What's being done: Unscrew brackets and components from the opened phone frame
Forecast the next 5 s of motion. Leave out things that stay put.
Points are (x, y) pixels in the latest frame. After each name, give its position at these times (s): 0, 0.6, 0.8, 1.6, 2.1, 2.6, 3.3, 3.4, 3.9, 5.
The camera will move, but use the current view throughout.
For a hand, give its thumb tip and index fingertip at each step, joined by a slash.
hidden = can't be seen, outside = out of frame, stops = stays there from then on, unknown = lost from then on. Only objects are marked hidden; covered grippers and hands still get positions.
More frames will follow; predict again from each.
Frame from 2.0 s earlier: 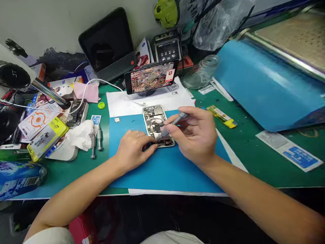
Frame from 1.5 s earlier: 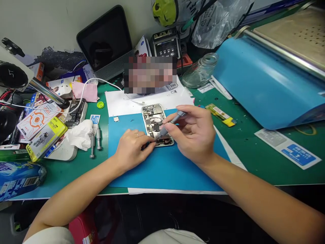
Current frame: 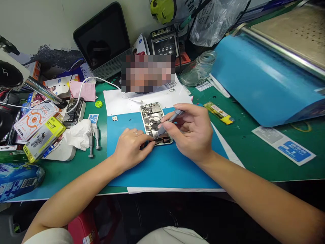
grey precision screwdriver: (169, 123) (170, 122) (170, 122) (171, 122) (166, 130) (164, 130) (158, 137) (158, 138) (158, 137) (155, 137)
left hand: (154, 142)/(151, 143) (155, 142)/(152, 142) (155, 142)/(152, 143) (147, 140)/(152, 139) stops
right hand: (163, 125)/(174, 109) (165, 125)/(176, 108) (165, 125)/(177, 107) (166, 125)/(178, 107) (158, 136)/(159, 125) (156, 136)/(158, 124) (155, 142)/(155, 131) (157, 144)/(155, 132) (161, 140)/(156, 132) (157, 137)/(153, 132)

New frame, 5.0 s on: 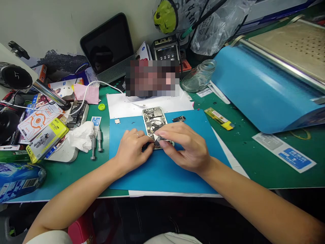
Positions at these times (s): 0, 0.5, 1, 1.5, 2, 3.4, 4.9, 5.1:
grey precision screwdriver: (159, 140) (158, 141) (159, 142) (168, 142) (163, 136) (202, 121) (206, 119) (207, 120)
grey precision screwdriver with pink tip: (100, 139) (100, 139) (100, 139) (100, 139) (100, 139) (100, 139) (100, 141) (106, 149)
left hand: (152, 143)/(151, 146) (152, 143)/(152, 145) (151, 141)/(152, 145) (124, 122)/(132, 126) (121, 122)/(126, 131) (90, 158)/(84, 154) (103, 154)/(97, 149) (106, 166)/(105, 164)
right hand: (160, 140)/(157, 135) (157, 143)/(155, 137) (158, 144)/(157, 139) (159, 146)/(172, 135) (157, 141)/(161, 132) (190, 125)/(188, 117) (193, 120)/(192, 111) (192, 120)/(193, 111)

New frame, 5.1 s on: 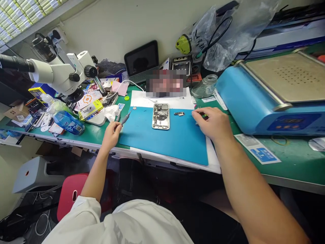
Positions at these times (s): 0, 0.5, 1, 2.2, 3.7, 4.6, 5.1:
grey precision screwdriver: (203, 116) (203, 116) hidden (201, 109) stops
grey precision screwdriver with pink tip: (124, 120) (139, 131) (148, 142) (197, 122) (190, 108) stops
left hand: (122, 125)/(122, 126) (132, 134)/(135, 134) (139, 143)/(143, 140) (202, 125)/(193, 124) (119, 124)/(116, 124) (120, 125)/(118, 127) (120, 125)/(118, 126)
right hand: (190, 113)/(193, 107) (194, 113)/(192, 113) (196, 115)/(190, 114) (192, 122)/(185, 120) (188, 122)/(184, 120) (188, 118)/(186, 116) (187, 117)/(185, 117)

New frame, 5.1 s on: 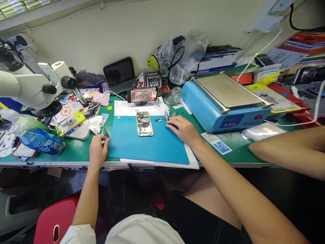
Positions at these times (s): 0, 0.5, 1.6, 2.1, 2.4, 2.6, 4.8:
slim dark grey screwdriver: (105, 135) (107, 135) (147, 116) (151, 110) (150, 115) hidden (150, 112)
left hand: (108, 139)/(106, 140) (109, 142)/(107, 143) (142, 130)/(142, 125) (144, 142)/(145, 133) (143, 144)/(145, 138) (144, 153)/(145, 150) (138, 123)/(139, 123)
right hand: (167, 125)/(165, 124) (169, 125)/(166, 121) (148, 123)/(143, 119) (152, 121)/(153, 103) (150, 125)/(145, 114) unknown

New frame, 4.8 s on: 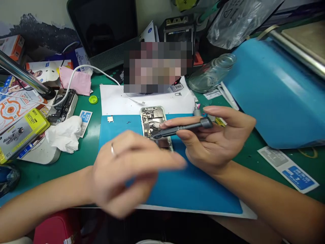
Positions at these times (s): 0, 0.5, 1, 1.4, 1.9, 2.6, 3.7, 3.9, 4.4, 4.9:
slim dark grey screwdriver: (182, 128) (207, 122) (201, 124) (200, 125) (191, 127) (185, 125) (188, 129) (187, 128) (188, 126) (189, 123)
left hand: (153, 161)/(151, 153) (165, 153)/(154, 150) (166, 153)/(168, 154) (166, 151)/(168, 150) (162, 148)/(167, 153) (163, 150)/(170, 148) (166, 152)/(170, 162) (169, 152)/(170, 158) (156, 142)/(169, 145) (163, 148)/(169, 144)
right hand: (176, 132)/(201, 113) (207, 122)/(234, 101) (201, 127)/(224, 102) (200, 129)/(219, 103) (179, 136)/(214, 99) (176, 131)/(202, 99) (174, 137)/(204, 102) (173, 138)/(202, 102) (178, 130)/(199, 99) (178, 126)/(202, 95)

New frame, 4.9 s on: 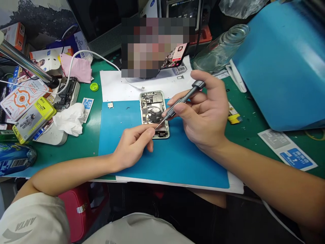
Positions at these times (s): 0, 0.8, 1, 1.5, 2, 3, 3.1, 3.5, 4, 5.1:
slim dark grey screwdriver: (181, 104) (186, 96) (187, 94) (175, 112) (163, 121) (155, 124) (156, 124) (156, 127) hidden (156, 128)
left hand: (156, 129)/(164, 127) (153, 132)/(159, 129) (152, 133)/(154, 130) (166, 168)/(161, 159) (163, 169)/(158, 152) stops
right hand: (171, 108)/(194, 75) (176, 103)/(205, 72) (177, 104)/(207, 71) (163, 121)/(184, 94) (159, 127)/(167, 107) (159, 130)/(155, 115) (163, 129)/(156, 120) (164, 132)/(156, 130) unknown

